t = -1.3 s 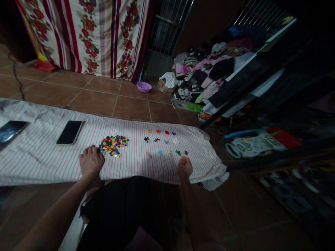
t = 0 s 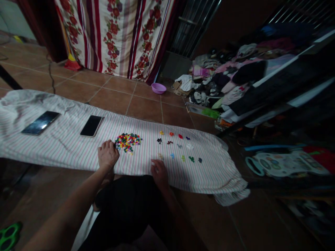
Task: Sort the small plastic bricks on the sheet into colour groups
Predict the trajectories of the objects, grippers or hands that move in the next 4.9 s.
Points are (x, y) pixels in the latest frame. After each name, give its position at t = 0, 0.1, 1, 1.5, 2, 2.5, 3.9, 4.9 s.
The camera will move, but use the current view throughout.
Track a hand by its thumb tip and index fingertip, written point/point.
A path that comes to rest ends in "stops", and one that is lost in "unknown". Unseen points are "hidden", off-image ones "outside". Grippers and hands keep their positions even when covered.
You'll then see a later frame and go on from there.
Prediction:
small dark green brick: hidden hidden (135, 151) (137, 150) (156, 161) (191, 166) (196, 160) (194, 161)
right hand: (153, 166)/(150, 161) (147, 163)/(144, 158) (136, 153)/(135, 152) (139, 154)/(136, 151) (158, 165)/(155, 162) (193, 169)/(190, 165) (196, 165)/(195, 160) (142, 148)/(139, 143)

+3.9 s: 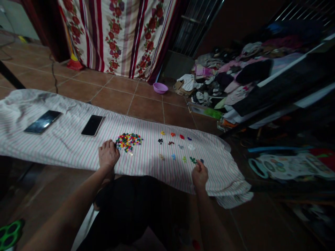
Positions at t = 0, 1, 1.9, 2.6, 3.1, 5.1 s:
small dark grey brick: hidden (140, 143) (140, 149) (152, 165) (179, 171) (204, 165)
right hand: (198, 166)/(197, 161) (143, 148)/(140, 143) (141, 151)/(139, 150) (153, 166)/(151, 166) (179, 171)/(178, 171) (204, 169)/(203, 164)

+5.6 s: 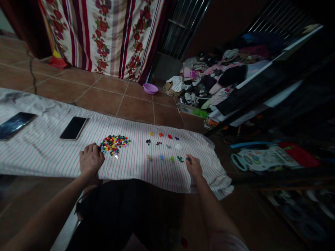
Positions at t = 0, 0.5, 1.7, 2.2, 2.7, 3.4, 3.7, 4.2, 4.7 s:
small dark grey brick: hidden hidden hidden hidden hidden hidden (110, 148) (116, 152) (126, 153)
right hand: (187, 161)/(187, 156) (187, 161)/(186, 157) (187, 160)/(186, 158) (189, 157)/(187, 156) (154, 155)/(150, 153) (110, 153)/(110, 151) (110, 153)/(108, 152) (117, 156)/(114, 153) (127, 157)/(124, 152)

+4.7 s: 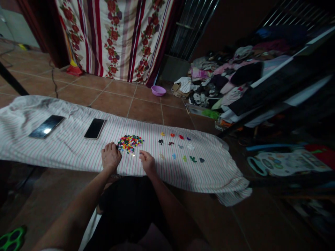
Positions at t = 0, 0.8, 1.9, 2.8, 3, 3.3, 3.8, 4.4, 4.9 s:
small dark grey brick: (140, 153) (185, 166) (204, 163) hidden hidden hidden hidden hidden hidden
right hand: (142, 156)/(139, 152) (185, 168)/(183, 165) (207, 167)/(204, 164) (162, 161)/(160, 158) (147, 163)/(145, 161) (143, 162)/(139, 161) (126, 151)/(124, 150) (121, 148)/(120, 148) (119, 148)/(117, 145)

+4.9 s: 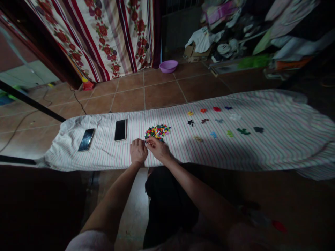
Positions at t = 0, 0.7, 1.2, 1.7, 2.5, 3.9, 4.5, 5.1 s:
small dark grey brick: (146, 142) (156, 144) (170, 145) (182, 145) (253, 140) hidden hidden hidden
right hand: (148, 144)/(145, 141) (157, 144)/(155, 142) (171, 145)/(171, 143) (183, 147)/(182, 144) (253, 144)/(250, 140) (241, 130)/(237, 126) (154, 143)/(152, 143) (146, 143)/(146, 144)

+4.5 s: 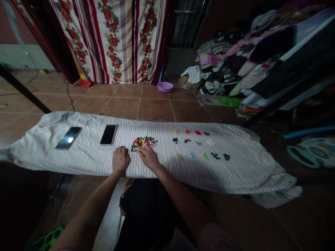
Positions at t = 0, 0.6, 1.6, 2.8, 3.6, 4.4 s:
small black brick: hidden hidden (138, 146) (177, 143) (178, 141) hidden
right hand: (139, 153)/(137, 152) (132, 151)/(131, 152) (139, 149)/(138, 148) (179, 144)/(177, 143) (180, 143)/(177, 141) (154, 145)/(150, 144)

